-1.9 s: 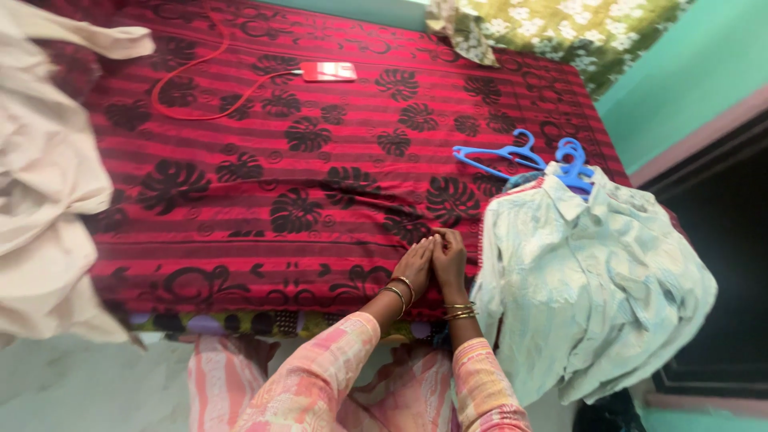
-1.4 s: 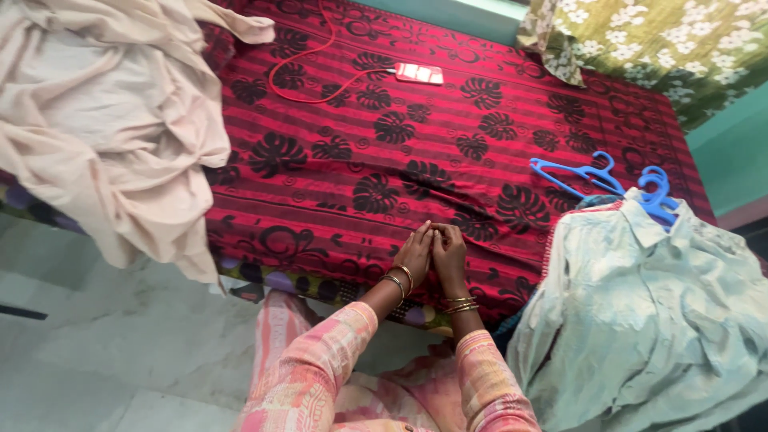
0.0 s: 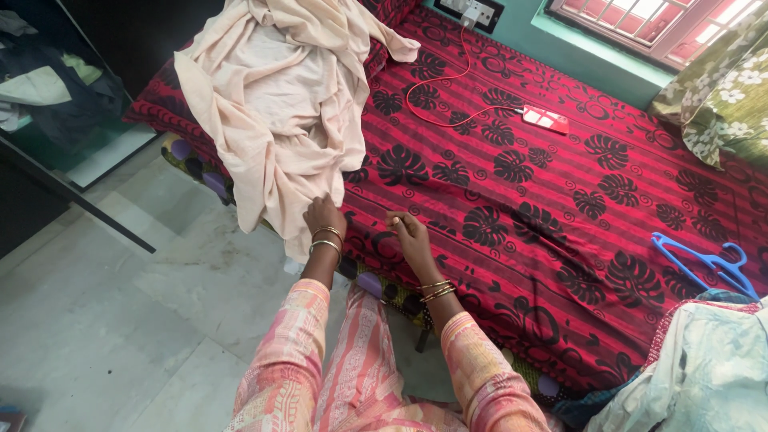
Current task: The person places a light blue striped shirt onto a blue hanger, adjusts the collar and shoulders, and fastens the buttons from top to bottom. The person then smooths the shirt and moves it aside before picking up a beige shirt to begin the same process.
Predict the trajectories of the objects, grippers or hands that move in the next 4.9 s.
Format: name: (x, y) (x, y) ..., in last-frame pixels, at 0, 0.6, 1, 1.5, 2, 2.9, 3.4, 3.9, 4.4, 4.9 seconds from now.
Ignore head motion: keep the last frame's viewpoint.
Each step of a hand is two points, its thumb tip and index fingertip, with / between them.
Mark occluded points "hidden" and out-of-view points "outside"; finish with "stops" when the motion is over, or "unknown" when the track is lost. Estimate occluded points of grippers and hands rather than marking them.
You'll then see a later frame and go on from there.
beige shirt: (282, 102) (325, 140) (365, 179) (384, 201) (398, 219) (451, 256) (453, 251) (448, 236) (489, 247) (498, 241)
left hand: (336, 209)/(330, 198) (437, 252)/(434, 254) (477, 303)/(470, 303) (488, 284)/(489, 268) (423, 240)/(415, 227) (449, 253)/(447, 228) (497, 276)/(502, 254) (506, 239)/(503, 211) (524, 216)/(516, 186) (527, 225)/(526, 196)
right hand: (396, 218)/(389, 214) (443, 221)/(424, 224) (456, 234)/(446, 235) (488, 241)/(488, 236) (535, 256)/(537, 252) (644, 275)/(656, 275) (572, 293)/(598, 300) (543, 301)/(553, 298) (664, 281)/(668, 268) (621, 277)/(656, 269)

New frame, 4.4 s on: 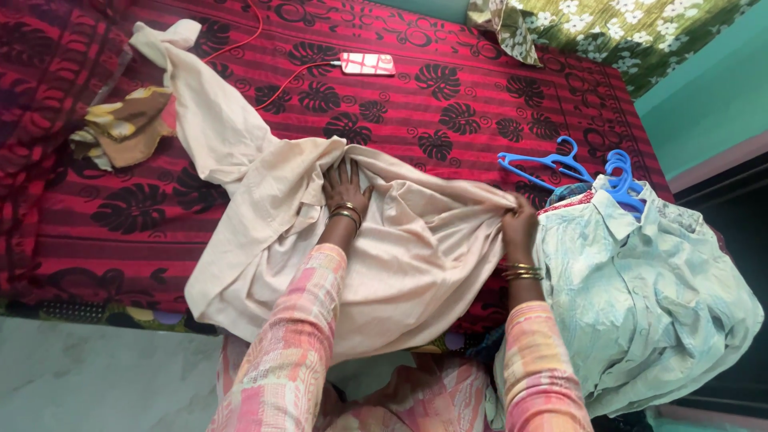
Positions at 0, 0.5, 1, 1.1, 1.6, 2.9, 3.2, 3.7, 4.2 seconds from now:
beige shirt: (348, 234) (351, 227) (351, 222) (352, 224) (329, 213) (355, 226) (361, 227) (369, 222) (373, 227)
left hand: (373, 186)/(352, 157) (377, 196)/(364, 166) (423, 291)/(421, 264) (432, 289)/(428, 262) (349, 231)/(359, 232) (406, 279)/(405, 266) (295, 252)/(273, 223) (351, 299)/(349, 294) (296, 236)/(306, 224)
right hand: (510, 207)/(510, 193) (475, 217)/(501, 197) (467, 257)/(484, 248) (467, 255)/(469, 242) (431, 267)/(428, 259) (497, 249)/(515, 235) (407, 276)/(414, 253) (382, 268)/(393, 248) (374, 300)/(368, 300)

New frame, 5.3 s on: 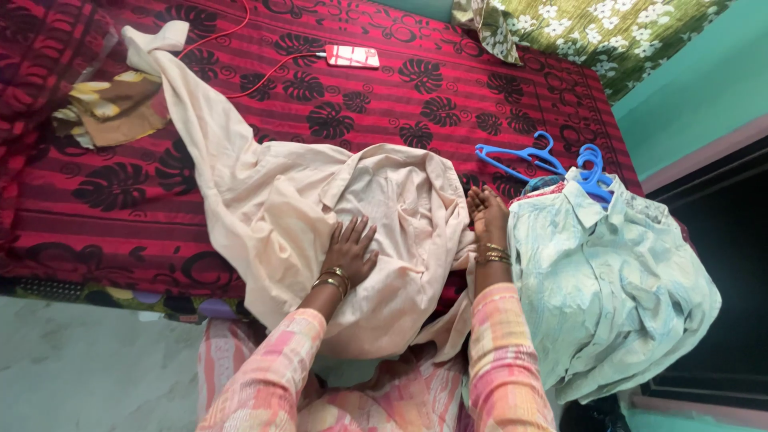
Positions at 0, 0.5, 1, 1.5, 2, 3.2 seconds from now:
blue plastic hanger: (528, 157) (533, 158) (462, 170) (472, 194) (481, 215) (374, 166)
left hand: (375, 253)/(373, 226) (374, 249)/(375, 221) (373, 226)/(374, 217) (367, 210)/(374, 218) (356, 212)/(343, 206) (365, 191)/(365, 190)
right hand: (487, 189)/(483, 185) (521, 155)/(509, 155) (431, 192)/(428, 189) (482, 239)/(469, 232) (480, 240)/(475, 238) (457, 197)/(473, 199)

